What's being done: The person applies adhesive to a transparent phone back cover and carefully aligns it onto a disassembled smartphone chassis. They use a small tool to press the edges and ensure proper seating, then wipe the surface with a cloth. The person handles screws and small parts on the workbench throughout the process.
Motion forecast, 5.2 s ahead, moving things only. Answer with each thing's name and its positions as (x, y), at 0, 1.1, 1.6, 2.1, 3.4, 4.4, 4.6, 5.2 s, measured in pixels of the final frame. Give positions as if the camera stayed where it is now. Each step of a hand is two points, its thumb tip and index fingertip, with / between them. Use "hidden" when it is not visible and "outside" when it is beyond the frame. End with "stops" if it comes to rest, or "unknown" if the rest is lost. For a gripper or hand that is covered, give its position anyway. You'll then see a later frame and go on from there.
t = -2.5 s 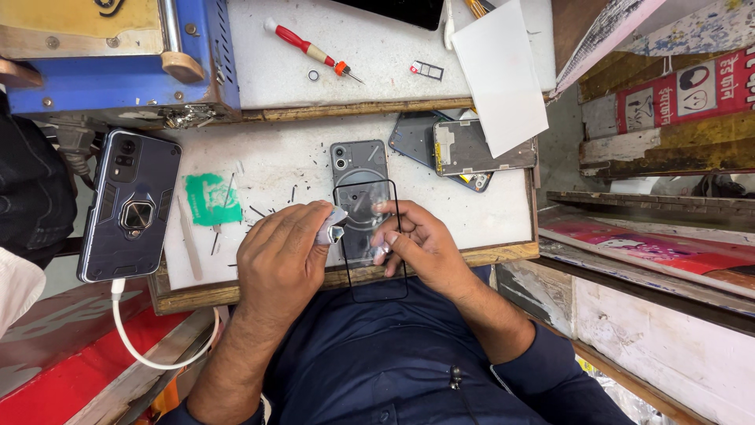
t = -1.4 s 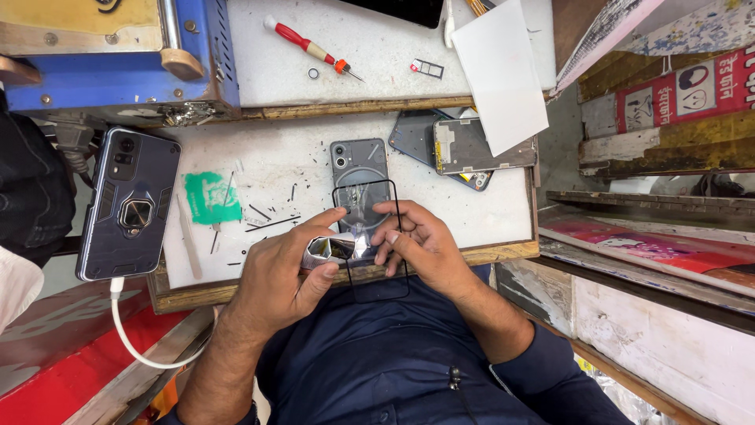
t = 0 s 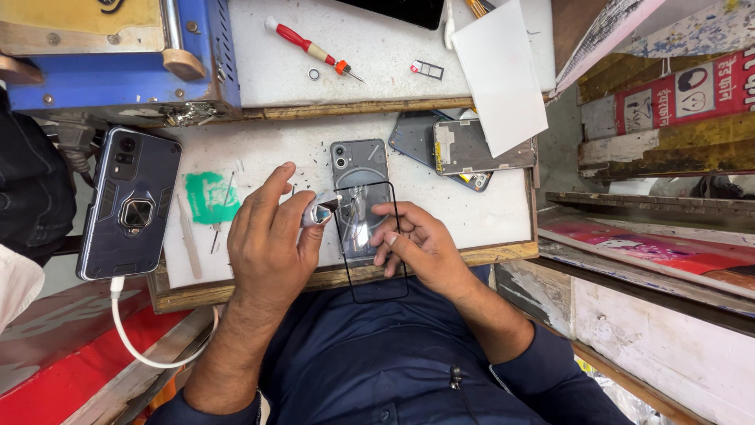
transparent phone back cover with black rim: (372, 241) (371, 242) (379, 243) (420, 257) (419, 247) (413, 248) (413, 249) (410, 254)
black and silver glue tube: (319, 213) (315, 211) (272, 210) (418, 240) (426, 224) (425, 223) (425, 224) (436, 218)
left hand: (317, 217)/(307, 197) (316, 216)/(302, 198) (285, 223)/(276, 195) (406, 274)/(403, 242) (426, 192)/(434, 176) (443, 192)/(446, 176) (443, 193)/(447, 177) (438, 208)/(445, 201)
right hand: (389, 236)/(376, 209) (391, 236)/(377, 210) (399, 234)/(384, 222) (460, 240)/(442, 244) (431, 254)/(420, 241) stops

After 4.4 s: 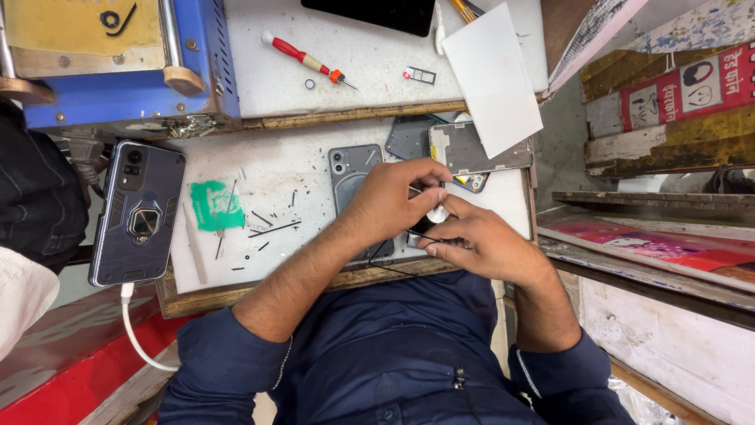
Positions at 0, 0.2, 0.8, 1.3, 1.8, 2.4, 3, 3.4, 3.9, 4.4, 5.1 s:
transparent phone back cover with black rim: (415, 250) (415, 251) (412, 256) (453, 239) (431, 222) (420, 209) (422, 212) (421, 211) (406, 217) (399, 225) (409, 224)
black and silver glue tube: (426, 226) (426, 226) (437, 220) (418, 207) hidden hidden hidden hidden hidden hidden hidden
red precision screwdriver: (308, 60) (308, 60) (308, 60) (308, 60) (308, 60) (318, 147) (293, 170) (291, 172) (331, 237) (342, 227) (337, 236)
left hand: (443, 194)/(446, 178) (443, 195)/(447, 179) (438, 210)/(445, 203) (412, 178)/(412, 170) (308, 39)/outside (314, 59)/(315, 28) (272, 174)/(283, 151) (283, 178)/(285, 161) (333, 245)/(322, 233) (345, 232)/(337, 221) (339, 244)/(331, 236)
right hand: (429, 254)/(419, 242) (429, 254)/(419, 242) (429, 256)/(422, 246) (475, 237)/(464, 235) (453, 206)/(437, 206) (437, 199)/(428, 188) (443, 203)/(432, 193) (441, 203)/(430, 193) (425, 213)/(417, 195) (419, 224)/(413, 205) (427, 223)/(422, 203)

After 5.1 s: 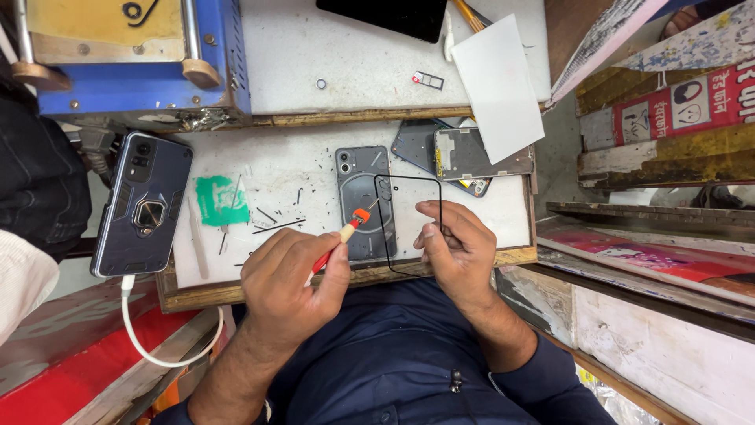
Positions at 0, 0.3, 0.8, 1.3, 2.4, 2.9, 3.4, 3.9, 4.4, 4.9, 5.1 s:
transparent phone back cover with black rim: (409, 227) (407, 228) (405, 229) (419, 232) (401, 240) stops
red precision screwdriver: (343, 234) (350, 229) (353, 235) (284, 180) (243, 159) stops
left hand: (342, 243)/(335, 235) (352, 241)/(345, 232) (351, 240)/(342, 235) (273, 196)/(269, 182) (355, 230)/(375, 195) (354, 240)/(374, 201) (370, 248)/(379, 213) (373, 244)/(378, 205) (370, 245)/(375, 210) (375, 241)/(380, 207) (376, 240)/(379, 204)
right hand: (427, 227)/(423, 207) (426, 228)/(422, 209) (426, 229)/(421, 209) (441, 219)/(425, 208) (424, 231)/(411, 217) stops

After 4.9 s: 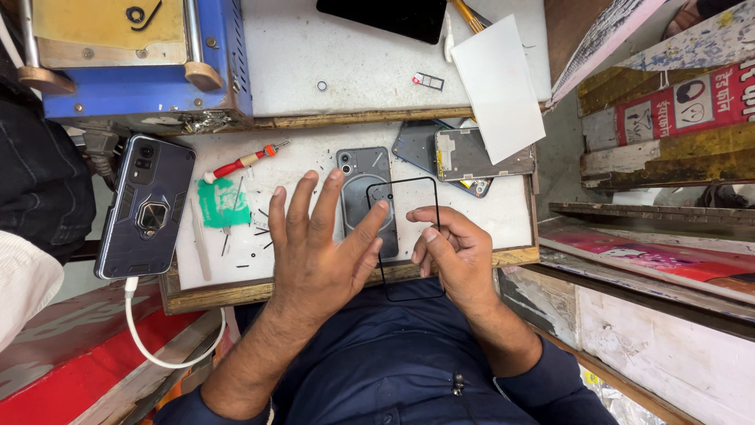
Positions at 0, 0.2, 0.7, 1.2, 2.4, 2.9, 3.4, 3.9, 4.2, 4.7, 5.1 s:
transparent phone back cover with black rim: (407, 240) (407, 239) (409, 238) (409, 237) (401, 228) (399, 230) (401, 230) (413, 225) (415, 223) (415, 223) (407, 223)
left hand: (377, 242)/(382, 208) (378, 241)/(381, 205) (374, 240)/(375, 205) (366, 250)/(360, 210) (383, 238)/(373, 194) (380, 233)/(370, 191) (383, 230)/(374, 191) (337, 276)/(321, 249) (350, 285)/(327, 254) (298, 261)/(287, 262) (309, 259)/(302, 258)
right hand: (428, 232)/(417, 215) (429, 231)/(417, 216) (429, 229)/(418, 215) (432, 228)/(420, 213) (422, 218)/(410, 207) (419, 219)/(407, 208) (420, 220)/(408, 209) (432, 215)/(419, 206) (434, 213)/(421, 204) (433, 210)/(417, 205) (427, 209)/(414, 203)

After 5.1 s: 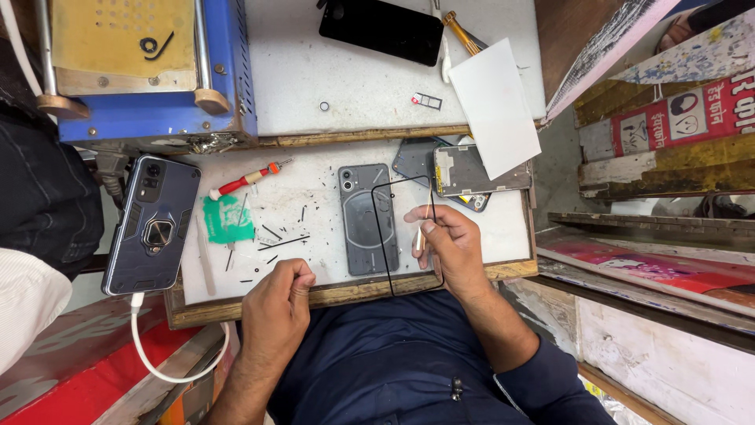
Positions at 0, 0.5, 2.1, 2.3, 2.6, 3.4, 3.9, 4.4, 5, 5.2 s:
small round camera lens ring: (324, 106) (324, 106) (326, 111) (332, 153) (339, 214) (321, 302) (312, 283) (308, 259) hidden hidden
left hand: (311, 272)/(303, 271) (310, 261)/(300, 263) (324, 120)/(323, 74) (323, 156)/(305, 119) (325, 227)/(317, 193) (313, 315)/(296, 280) (307, 289)/(283, 266) (313, 262)/(284, 243) (352, 54)/(329, 30) (353, 55)/(331, 28)
right hand: (427, 222)/(413, 215) (425, 224)/(413, 216) (419, 223)/(408, 212) (419, 224)/(407, 215) (419, 223)/(407, 214) (440, 214)/(440, 194) outside unknown

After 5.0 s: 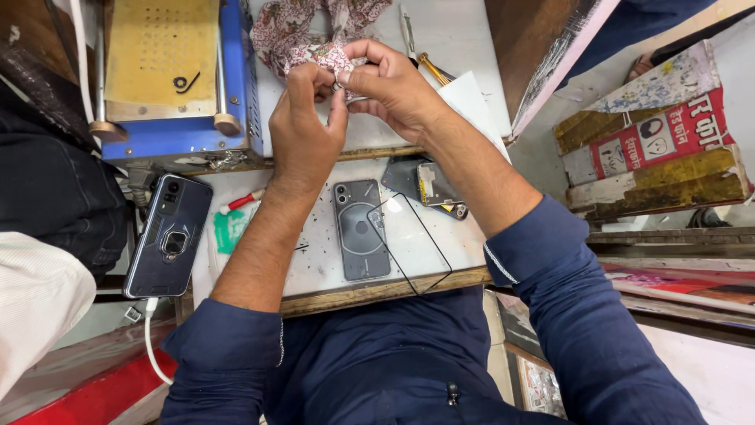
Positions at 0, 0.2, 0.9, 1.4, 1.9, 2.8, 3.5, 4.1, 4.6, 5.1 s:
small round camera lens ring: hidden hidden hidden hidden hidden hidden hidden (324, 108) (340, 166) (330, 245)
pink floral cloth: (313, 35) (308, 36) (310, 34) (307, 43) (307, 44) (308, 46) (307, 51) (312, 51) (333, 34) (355, 17)
left hand: (343, 90)/(322, 70) (344, 90)/(324, 68) (348, 84)/(317, 16) (347, 87)/(324, 16) (348, 84)/(319, 7) (342, 87)/(315, 12) (342, 98)/(313, 26) (339, 108)/(302, 41) (344, 172)/(305, 127) (332, 257)/(293, 219)
right hand: (335, 69)/(331, 49) (330, 72)/(337, 54) (325, 73)/(336, 52) (336, 82)/(338, 49) (329, 80)/(350, 57) (322, 85)/(344, 68) (319, 91)/(336, 72) (324, 100)/(322, 78) unknown

